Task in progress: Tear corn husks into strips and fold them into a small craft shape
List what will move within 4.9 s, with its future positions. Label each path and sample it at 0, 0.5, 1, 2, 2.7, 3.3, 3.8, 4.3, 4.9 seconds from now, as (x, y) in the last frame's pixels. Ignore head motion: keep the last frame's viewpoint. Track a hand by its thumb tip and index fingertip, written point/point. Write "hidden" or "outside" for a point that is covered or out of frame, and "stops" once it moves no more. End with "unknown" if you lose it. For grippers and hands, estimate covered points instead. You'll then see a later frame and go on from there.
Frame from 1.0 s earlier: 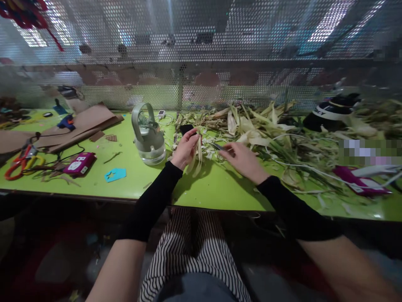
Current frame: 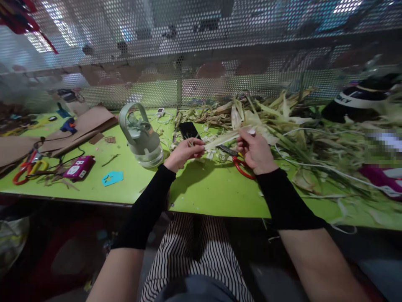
pale corn husk piece: (221, 140) (220, 151) (212, 149) (217, 148) (227, 148) (220, 143) (223, 146) (221, 144) (214, 141)
left hand: (205, 148)/(203, 145) (218, 151)/(218, 155) (213, 148)/(215, 153) unknown
right hand: (233, 127)/(241, 135) (221, 138)/(226, 143) (216, 142)/(221, 146) (213, 146)/(219, 147) (228, 134)/(229, 137) (214, 142)/(216, 146) (232, 134)/(231, 137) (223, 140)/(222, 142) (248, 167)/(250, 165)

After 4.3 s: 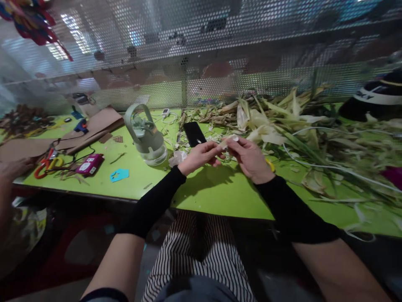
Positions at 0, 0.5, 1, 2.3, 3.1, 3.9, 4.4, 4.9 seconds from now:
red and yellow handled scissors: (269, 164) (242, 157) (242, 151) (245, 153) (260, 156) stops
pale corn husk piece: (224, 143) (216, 140) (204, 130) (205, 140) (214, 137) (206, 142) (208, 145) (209, 141)
left hand: (222, 147)/(221, 152) (215, 143)/(215, 150) (203, 133)/(207, 137) (205, 133)/(208, 136) (204, 134)/(205, 137) (208, 143)/(209, 148) (207, 145)/(209, 148) (211, 142)/(210, 147)
right hand: (225, 139)/(225, 141) (253, 167)/(255, 165) (232, 158)/(242, 160) (244, 157)/(254, 160) (209, 144)/(210, 151) unknown

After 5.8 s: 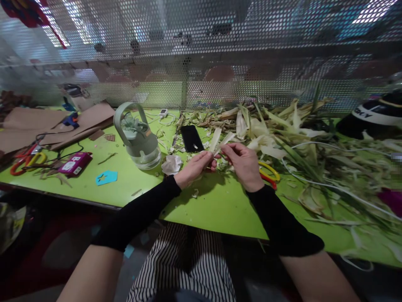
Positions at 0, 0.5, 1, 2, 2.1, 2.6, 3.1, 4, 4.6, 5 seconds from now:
pale corn husk piece: (217, 147) (218, 149) (218, 152) (205, 154) (208, 152) (220, 153) (219, 149) (215, 150) (215, 148) (212, 148)
left hand: (215, 151)/(217, 158) (218, 154)/(215, 163) (216, 152)/(212, 157) (204, 144)/(205, 151) (206, 146)/(206, 151) (222, 162)/(223, 170) (218, 156)/(217, 165) (218, 157)/(218, 160) (220, 154)/(213, 158) (213, 147)/(212, 151)
right hand: (218, 145)/(222, 150) (215, 147)/(220, 153) (216, 146)/(220, 150) (218, 145)/(222, 150) (220, 143)/(223, 149) (216, 147)/(219, 146) (214, 149)/(218, 157) (210, 153)/(216, 154) (212, 150)/(219, 153) (217, 146)/(222, 151)

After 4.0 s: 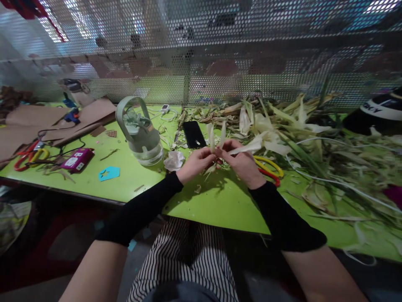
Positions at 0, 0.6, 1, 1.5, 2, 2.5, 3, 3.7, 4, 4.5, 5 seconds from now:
pale corn husk piece: (218, 146) (219, 144) (215, 144) (217, 145) (215, 149) (210, 150) (223, 148) (217, 147) (216, 147) (221, 147) (219, 148)
left hand: (221, 153)/(221, 156) (224, 150)/(217, 154) (217, 143)/(215, 147) (217, 151)/(214, 150) (218, 151)/(215, 150) (214, 153)/(214, 152) (223, 153)/(219, 154) (215, 143)/(212, 147) (216, 144)/(212, 150) (219, 146)/(214, 153) (217, 153)/(216, 154)
right hand: (213, 149)/(219, 150) (216, 146)/(222, 149) (221, 142)/(226, 147) (217, 142)/(221, 146) (215, 144)/(223, 146) (218, 144)/(226, 137) (227, 138)/(229, 141) (219, 140)/(221, 146) (217, 145)/(220, 145) (224, 141)/(223, 143) (222, 143)/(222, 147)

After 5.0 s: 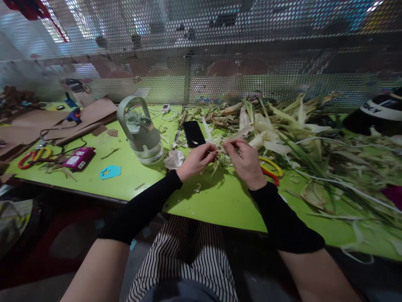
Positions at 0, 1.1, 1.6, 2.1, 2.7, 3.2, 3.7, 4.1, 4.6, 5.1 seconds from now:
left hand: (217, 152)/(216, 153) (222, 157)/(219, 158) (227, 151)/(215, 158) (226, 150)/(215, 155) (216, 156)/(215, 157) (222, 157)/(213, 156) (214, 148)/(212, 148) (213, 147)/(211, 144) (216, 146)/(208, 147) (217, 145)/(212, 145)
right hand: (222, 142)/(222, 147) (220, 142)/(227, 146) (219, 143)/(226, 146) (223, 144)/(231, 132) (216, 148)/(213, 147) (218, 145)/(225, 133) (221, 150)/(218, 150) (214, 153)/(217, 153) (215, 151)/(216, 151) (216, 149)/(218, 144)

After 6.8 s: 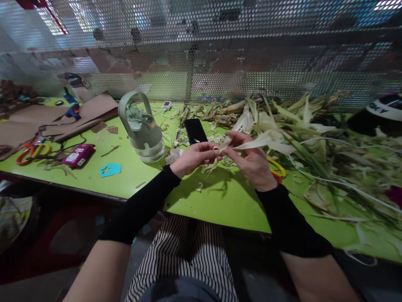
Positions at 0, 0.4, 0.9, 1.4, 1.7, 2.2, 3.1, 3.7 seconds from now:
right hand: (222, 149)/(225, 133) (224, 147)/(230, 141) (226, 146)/(230, 139) (223, 148)/(227, 142) (223, 147)/(223, 145) (220, 147)/(227, 137) (221, 148)/(231, 130) (226, 147)/(221, 146)

